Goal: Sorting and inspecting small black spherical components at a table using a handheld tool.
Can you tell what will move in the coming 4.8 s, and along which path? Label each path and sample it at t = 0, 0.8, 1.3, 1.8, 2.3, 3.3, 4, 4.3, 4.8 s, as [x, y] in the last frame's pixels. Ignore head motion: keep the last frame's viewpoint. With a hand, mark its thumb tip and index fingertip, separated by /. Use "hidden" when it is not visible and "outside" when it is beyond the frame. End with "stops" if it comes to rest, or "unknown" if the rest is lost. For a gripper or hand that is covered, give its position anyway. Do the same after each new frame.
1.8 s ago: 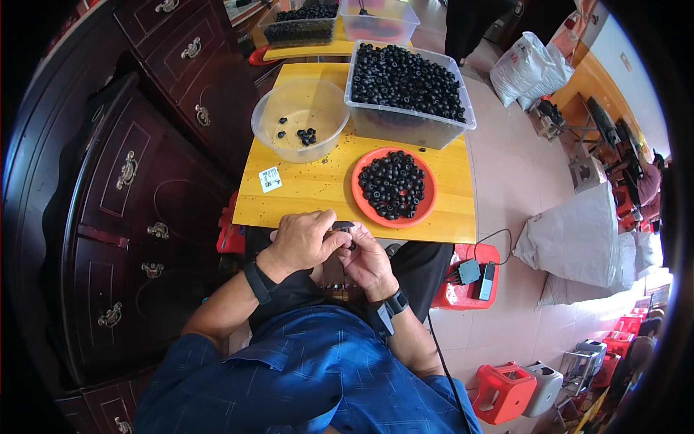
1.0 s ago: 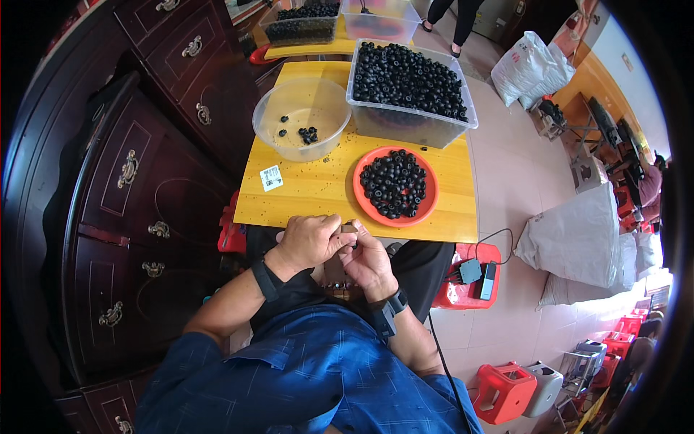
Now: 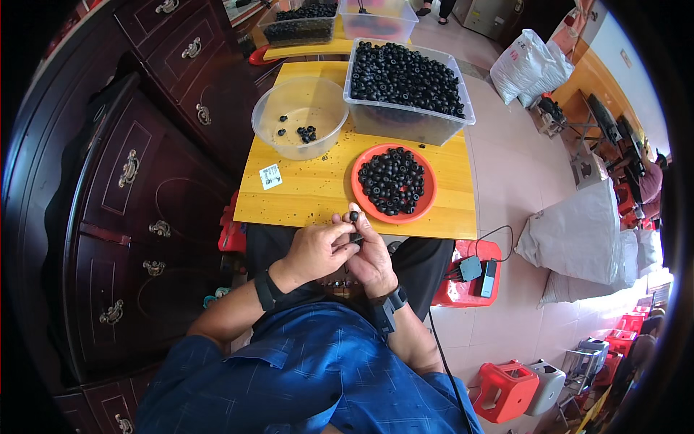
small metal trimming knife: [343, 240] [333, 230] [324, 220] [324, 223] [326, 223] [320, 214] [340, 224] stops
few black ring-shaped beads: [355, 226] [345, 237] [348, 230] [348, 231] [349, 232] [350, 235] [347, 232] stops
left hand: [355, 247]/[352, 236] [343, 227]/[344, 221] [343, 224]/[348, 224] [346, 230]/[347, 228] [348, 237]/[348, 227] [339, 222]/[340, 218] [351, 236]/[334, 227] stops
right hand: [362, 216]/[351, 206] [355, 221]/[341, 228] [364, 217]/[343, 227] [363, 221]/[342, 233] [362, 219]/[345, 229] [358, 222]/[347, 229] stops

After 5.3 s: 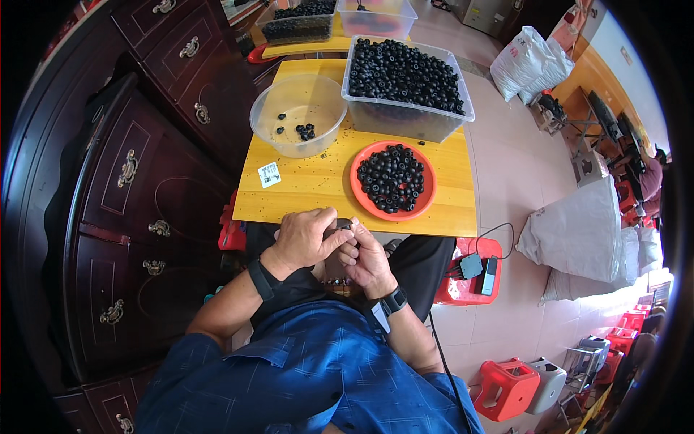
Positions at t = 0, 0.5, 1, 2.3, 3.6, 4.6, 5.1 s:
small metal trimming knife: [339, 224] [326, 217] [323, 224] [284, 227] [291, 234] [286, 236] [305, 225]
handful of black ring-shaped beads: hidden hidden hidden hidden [375, 172] [394, 206] [361, 247]
left hand: [351, 232]/[329, 227] [344, 224]/[334, 225] [343, 227]/[342, 224] [298, 230]/[300, 232] [308, 236]/[309, 238] [303, 232]/[305, 234] [324, 235]/[322, 228]
right hand: [356, 220]/[351, 226] [354, 220]/[350, 228] [349, 223]/[343, 230] [345, 140]/[342, 141] [369, 175]/[375, 174] [406, 185]/[387, 175] [361, 222]/[344, 222]

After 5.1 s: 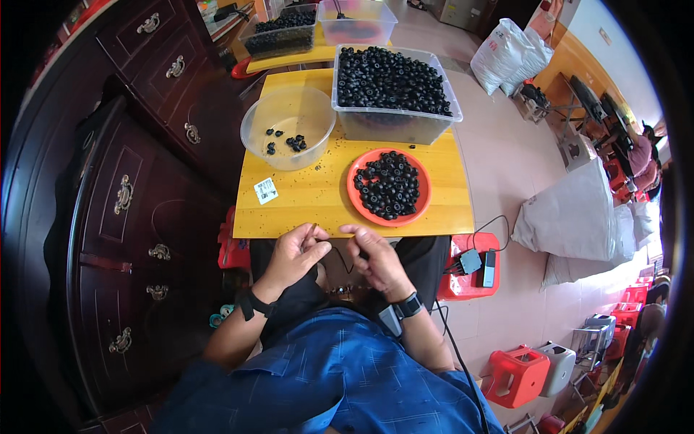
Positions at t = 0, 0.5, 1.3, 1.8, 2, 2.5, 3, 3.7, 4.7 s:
small metal trimming knife: [307, 238] [328, 253] [327, 254] [319, 257] [321, 259] [321, 268] [334, 245] [339, 248] [339, 254]
handful of black ring-shaped beads: [363, 254] [354, 273] [356, 272] [356, 267] [356, 269] [365, 273] hidden hidden hidden
left hand: [326, 245]/[323, 239] [346, 262]/[349, 254] [341, 259]/[345, 247] [341, 261]/[342, 249] [340, 259]/[344, 246] [337, 255]/[340, 249] [337, 259]/[332, 247] [351, 262]/[332, 252] [350, 264]/[328, 259]
right hand: [362, 229]/[344, 231] [352, 250]/[332, 242] [350, 248]/[340, 257] [354, 246]/[341, 255] [353, 249]/[342, 252] stops

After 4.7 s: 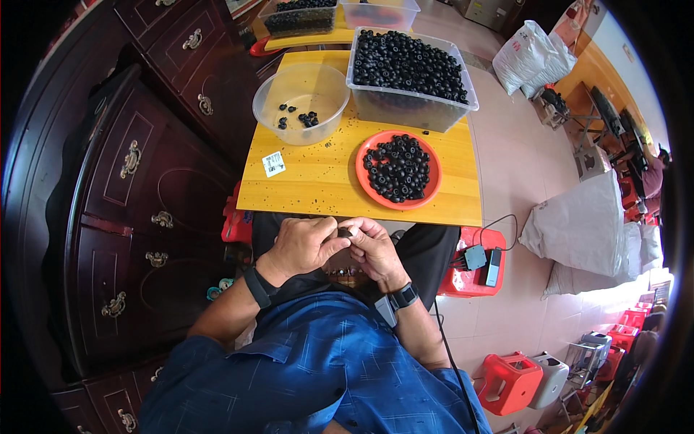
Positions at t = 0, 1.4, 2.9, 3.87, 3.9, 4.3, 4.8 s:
small metal trimming knife: [340, 231] [311, 164] [321, 216] [336, 219] stops
handful of black ring-shaped beads: hidden [360, 227] [357, 251] stops
single black ring-shaped bead: [347, 234] [324, 169] hidden hidden hidden hidden hidden
left hand: [350, 242]/[329, 236] [326, 172]/[319, 171] [341, 227]/[341, 225] [343, 231]/[333, 224] [344, 231]/[334, 224] [349, 234]/[334, 223] [350, 234]/[333, 225]
right hand: [352, 228]/[343, 225] [364, 204]/[351, 205] [351, 223]/[340, 221] [355, 216]/[349, 222] stops

